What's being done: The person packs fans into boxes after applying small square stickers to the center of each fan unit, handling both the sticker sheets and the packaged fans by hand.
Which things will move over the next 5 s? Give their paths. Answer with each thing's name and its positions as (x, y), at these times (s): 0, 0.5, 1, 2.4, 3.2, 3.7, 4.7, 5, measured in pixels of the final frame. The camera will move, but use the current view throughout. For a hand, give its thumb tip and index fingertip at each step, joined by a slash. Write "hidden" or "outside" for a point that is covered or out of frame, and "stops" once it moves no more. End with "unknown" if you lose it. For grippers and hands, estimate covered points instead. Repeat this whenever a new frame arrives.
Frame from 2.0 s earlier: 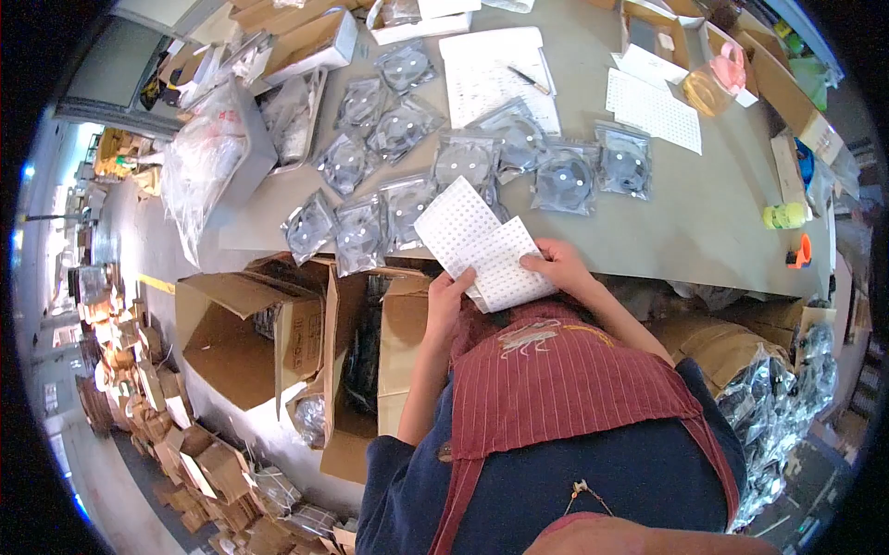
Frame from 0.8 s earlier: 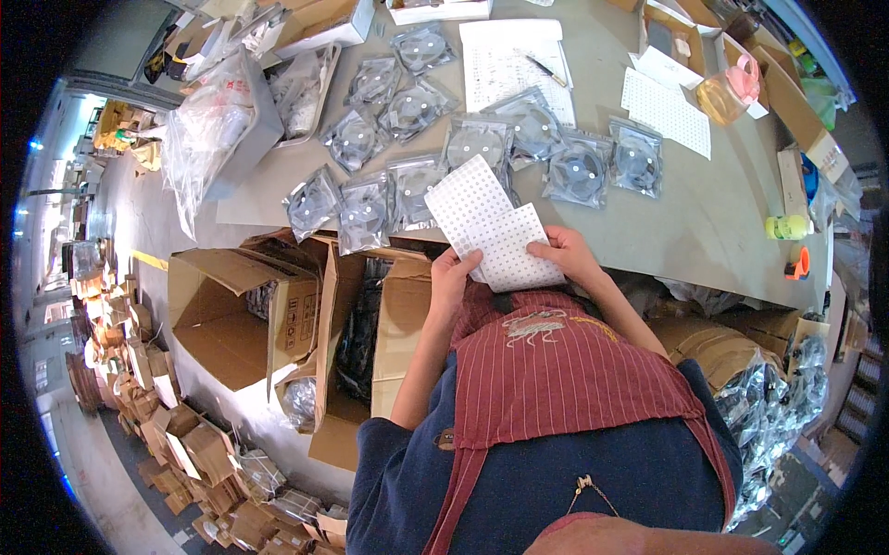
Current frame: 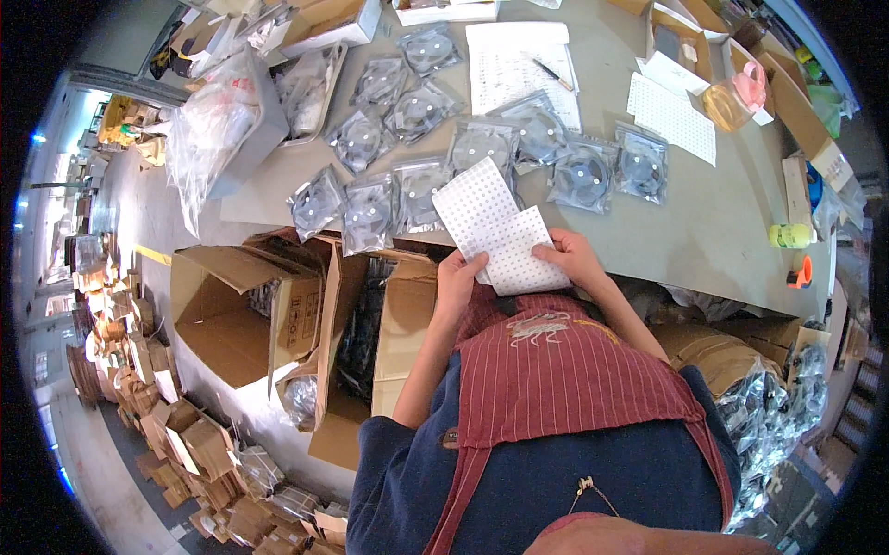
white sticker sheet: (474, 204) (467, 204) (469, 197) (478, 197) (480, 196) (480, 197) (464, 191) (436, 181)
white sticker sheet: (525, 254) (516, 257) (518, 254) (522, 252) (525, 250) (523, 251) (517, 247) (508, 236)
left hand: (486, 255)/(487, 246) (478, 255)/(478, 244) (482, 248)/(479, 238) (489, 246)/(489, 236) (488, 244)/(490, 235) (490, 244)/(490, 235) (481, 238)/(481, 227) (465, 227)/(463, 218)
right hand: (535, 251)/(530, 243) (528, 259)/(525, 241) (528, 255)/(529, 238) (535, 257)/(526, 243) (539, 249)/(531, 242) (547, 232)/(541, 239) (548, 233)/(544, 239) (545, 251)/(544, 248)

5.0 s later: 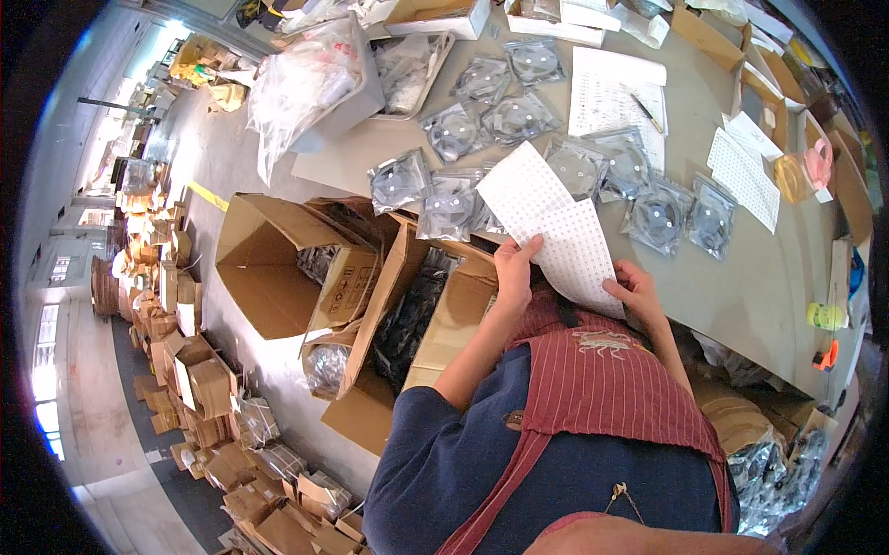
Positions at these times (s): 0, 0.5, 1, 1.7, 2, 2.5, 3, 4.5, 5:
left hand: (540, 239)/(540, 230) (534, 229)/(531, 219) (527, 222)/(520, 210) stops
right hand: (608, 280)/(607, 276) (606, 276)/(605, 273) (596, 271)/(597, 269) stops

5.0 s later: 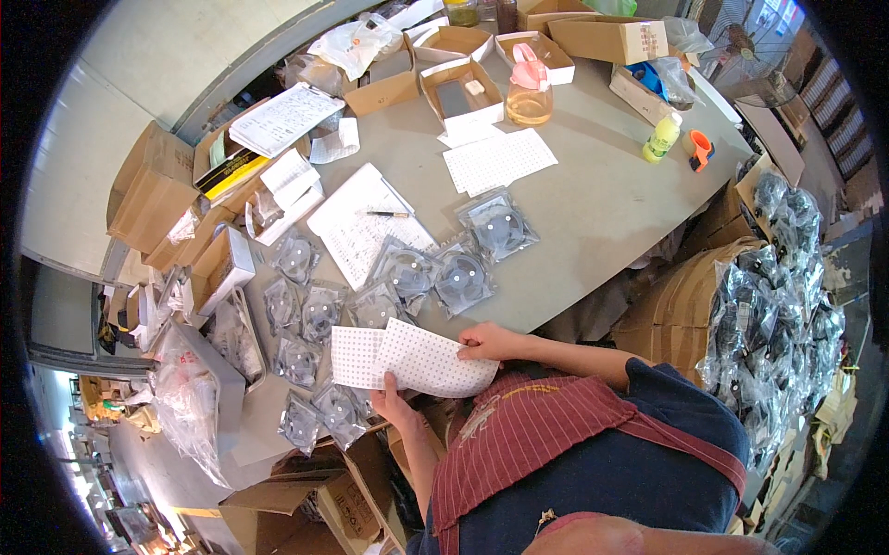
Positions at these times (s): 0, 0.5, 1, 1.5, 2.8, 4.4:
white sticker sheet: (357, 357) (358, 357) (352, 343) (337, 307) (349, 291) hidden
white sticker sheet: (433, 359) (434, 359) (427, 339) (409, 317) (406, 306) hidden
small stack of sticker sheets: (500, 160) (500, 160) (500, 160) (500, 160) (500, 160) (504, 178)
left hand: (389, 373)/(381, 366) (389, 373)/(382, 366) (390, 363)/(387, 356) (386, 328)/(382, 322) (382, 312)/(380, 305) unknown
right hand: (461, 358)/(468, 352) (461, 358)/(468, 352) (461, 341)/(462, 338) (443, 315)/(447, 312) (437, 283)/(445, 295) (490, 234)/(492, 217)

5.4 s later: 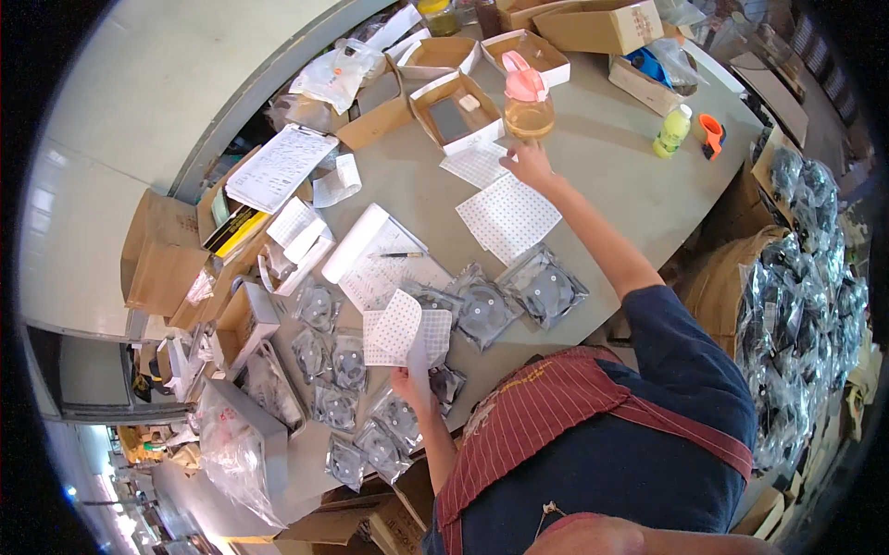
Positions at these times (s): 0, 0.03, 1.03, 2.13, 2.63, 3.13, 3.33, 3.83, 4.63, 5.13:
white sticker sheet: hidden hidden (356, 366) (381, 362) (375, 392) (378, 391) (368, 400) (364, 382) (375, 363) (388, 365)
white sticker sheet: hidden hidden (425, 353) (465, 402) (460, 403) (462, 403) (461, 404) (446, 399) hidden hidden
half-used sticker sheet: (478, 164) (477, 163) (390, 216) (401, 332) (397, 364) (397, 360) (385, 365) (383, 353) (409, 317) (421, 311)
small stack of sticker sheets: (508, 215) (508, 215) (508, 215) (508, 215) (506, 214) (489, 174) (478, 178) stops
right hand: (501, 173)/(509, 166) (496, 169)/(507, 156) (413, 217)/(405, 202) (416, 308)/(407, 310) (509, 279)/(502, 260) (475, 233)/(463, 208) (465, 229)/(455, 213) (419, 331)/(406, 324) (433, 282)/(429, 283) (443, 277)/(435, 280)

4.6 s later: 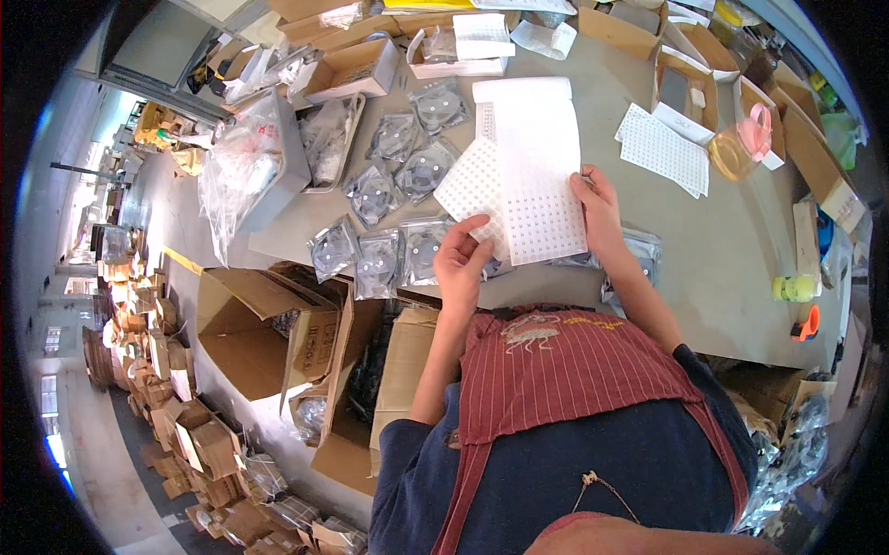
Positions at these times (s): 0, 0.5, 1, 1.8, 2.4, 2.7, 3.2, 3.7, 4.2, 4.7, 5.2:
white sticker sheet: (467, 186) (478, 198) (481, 193) (485, 222) (467, 218) (468, 213) (486, 223) hidden hidden hidden hidden
white sticker sheet: hidden hidden hidden hidden (524, 277) (520, 260) (524, 265) (527, 284) (543, 262) (561, 227) (667, 232)
half-used sticker sheet: (540, 180) (561, 185) (551, 177) (538, 203) (529, 206) (532, 200) (564, 199) (503, 223) (500, 225) (472, 223) (464, 229)
left hand: (491, 242)/(483, 220) (482, 256)/(494, 254) (487, 271)/(502, 267) (517, 262)/(511, 240) (497, 248)/(497, 242) (505, 251)/(501, 243) (497, 245)/(483, 216) (484, 236)/(488, 228) (473, 232)/(477, 224) (446, 237)/(450, 230) (437, 236)/(440, 226)
right hand: (575, 176)/(569, 174) (587, 182)/(578, 178) (586, 181)/(575, 180) (579, 175)/(565, 182) (586, 184)/(579, 180) (566, 220)/(565, 190) (592, 207)/(605, 172) (557, 237)/(555, 192) (555, 231)/(552, 222) (602, 214)/(601, 215) (696, 258)/(690, 258)

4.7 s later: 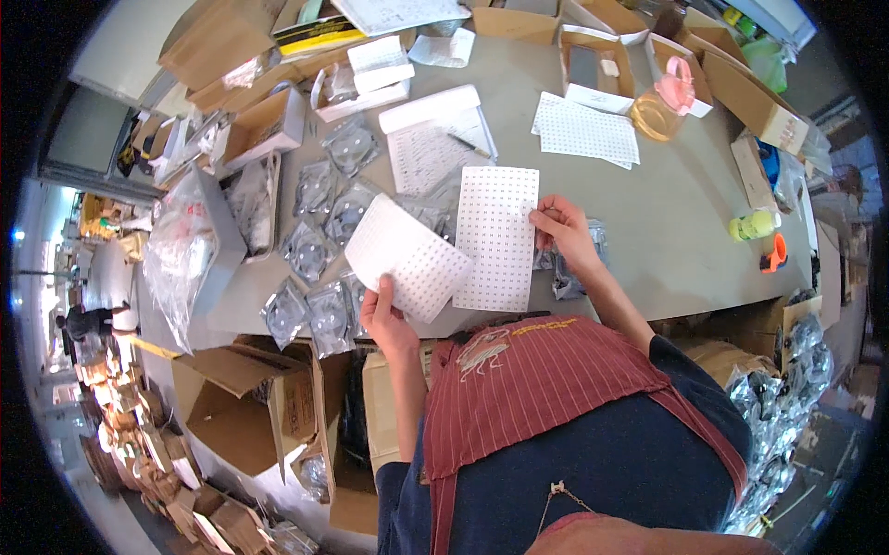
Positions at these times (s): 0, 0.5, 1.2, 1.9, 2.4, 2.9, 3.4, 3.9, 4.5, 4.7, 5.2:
white sticker sheet: hidden hidden hidden hidden hidden (426, 254) (423, 265) (403, 295) (487, 246) (517, 241) (534, 245)
white sticker sheet: (496, 239) (607, 211) (602, 175) stops
half-used sticker sheet: (407, 258) (402, 266) (393, 267) (454, 246) (458, 248) (474, 261) (467, 271) (452, 297) (515, 271) (540, 275) (550, 284)
fan in silver bag: (285, 312) (285, 312) (285, 312) (285, 312) (285, 312) (285, 312) (285, 312) (285, 312) (283, 309) (294, 306) (341, 305)
left hand: (385, 279)/(388, 270) (377, 280)/(378, 268) (367, 281)/(370, 269) (415, 260)/(424, 261) (456, 277)/(442, 250) (466, 291)/(460, 266) (461, 304)/(455, 283) (436, 330)/(424, 308) (295, 311)/(265, 315) (295, 313)/(268, 325) (354, 331)/(319, 317)
right hand: (535, 214)/(534, 215) (643, 228)/(637, 230) (616, 192)/(610, 204) (494, 250)/(489, 218) (508, 233)/(506, 205) (491, 288)/(450, 234) (497, 294)/(473, 250) (495, 302)/(484, 275) (525, 278)/(532, 250) (552, 282)/(564, 256) (560, 294)/(570, 275)

